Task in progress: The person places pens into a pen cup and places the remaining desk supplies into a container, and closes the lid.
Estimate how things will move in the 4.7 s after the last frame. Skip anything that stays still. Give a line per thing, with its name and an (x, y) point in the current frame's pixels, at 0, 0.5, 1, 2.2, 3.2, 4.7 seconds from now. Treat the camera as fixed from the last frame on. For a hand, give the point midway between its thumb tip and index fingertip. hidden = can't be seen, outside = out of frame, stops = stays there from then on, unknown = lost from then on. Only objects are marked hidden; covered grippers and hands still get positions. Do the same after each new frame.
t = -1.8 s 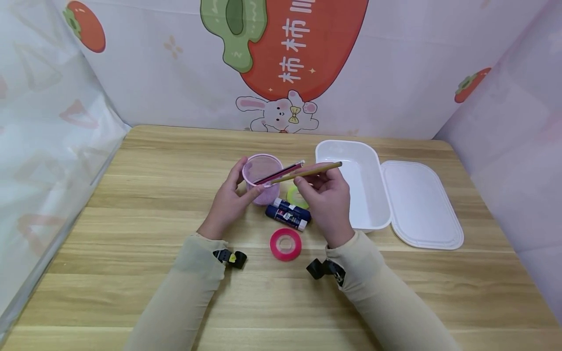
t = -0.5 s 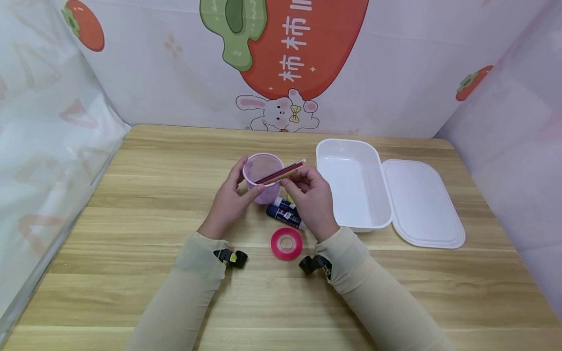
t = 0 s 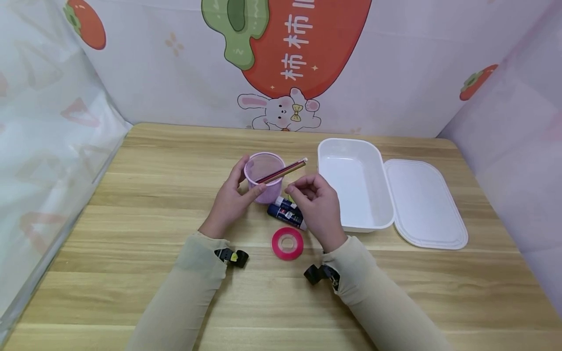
right hand: (290, 187) (296, 196) (309, 196) (344, 187) (367, 175) (390, 176)

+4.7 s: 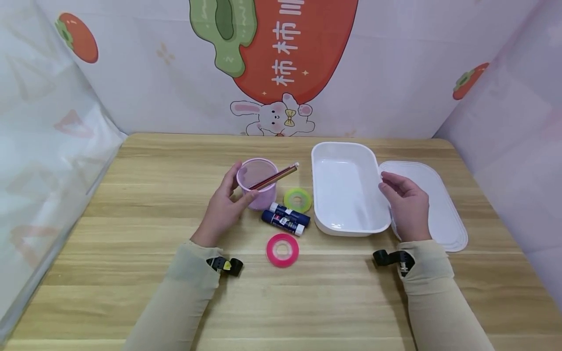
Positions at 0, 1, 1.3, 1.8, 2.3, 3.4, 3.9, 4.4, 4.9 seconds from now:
left hand: (248, 176) (248, 176) (248, 176) (242, 172) (241, 179) (268, 210) (270, 213) (271, 213) (267, 217)

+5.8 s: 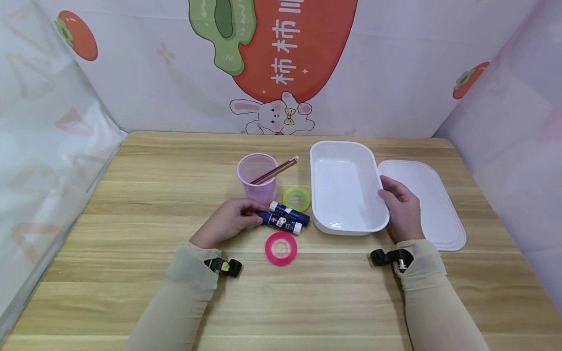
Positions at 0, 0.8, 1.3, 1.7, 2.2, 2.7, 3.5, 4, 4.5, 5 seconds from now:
blue glue stick: (280, 222) (286, 213) (297, 209) (305, 210) (322, 211) (331, 216) (331, 217) (351, 203) stops
left hand: (265, 217) (266, 211) (276, 207) (285, 205) (303, 205) (314, 207) (323, 209) (320, 208) (315, 206) (305, 203)

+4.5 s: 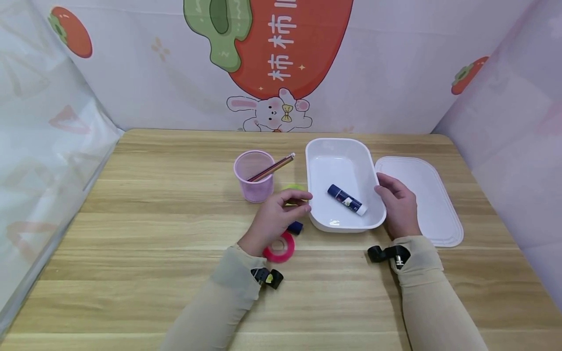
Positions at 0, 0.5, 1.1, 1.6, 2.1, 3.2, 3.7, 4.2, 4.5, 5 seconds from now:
blue glue stick: (292, 227) (292, 227) (292, 227) (292, 227) (287, 220) (290, 209) (289, 209) (294, 204) (300, 206) (321, 212)
left hand: (312, 203) (302, 200) (285, 201) (279, 204) (275, 208) (273, 206) (270, 204) (274, 200) (282, 201) (303, 206)

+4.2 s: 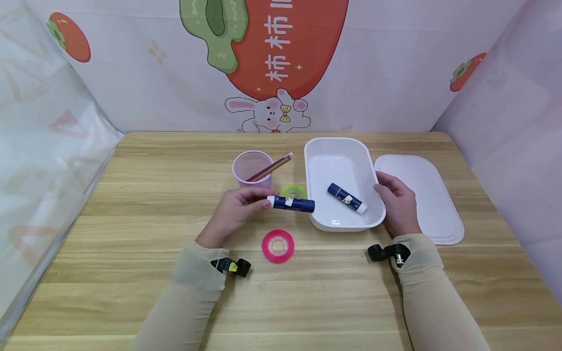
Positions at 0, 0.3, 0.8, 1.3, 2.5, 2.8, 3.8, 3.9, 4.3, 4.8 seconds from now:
blue glue stick: (291, 204) (297, 205) (318, 212) (331, 214) (335, 209) stops
left hand: (272, 200) (280, 201) (301, 206) (315, 208) (325, 209) (323, 208) (296, 198) stops

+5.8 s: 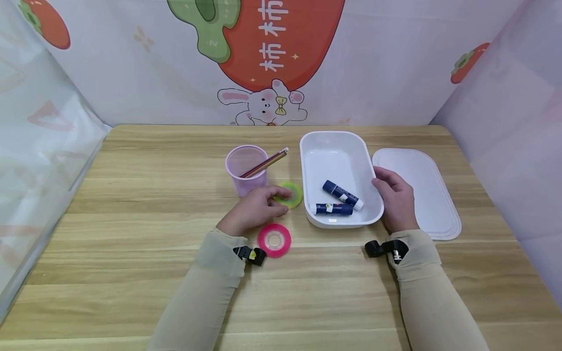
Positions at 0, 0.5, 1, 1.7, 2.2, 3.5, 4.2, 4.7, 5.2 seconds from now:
yellow-green tape roll: (289, 195) (287, 198) (287, 202) (285, 210) (284, 215) (286, 207) (288, 200) (291, 235) (291, 235)
left hand: (291, 204) (288, 207) (287, 211) (285, 218) (285, 221) (284, 217) (286, 206) (284, 210) (284, 217)

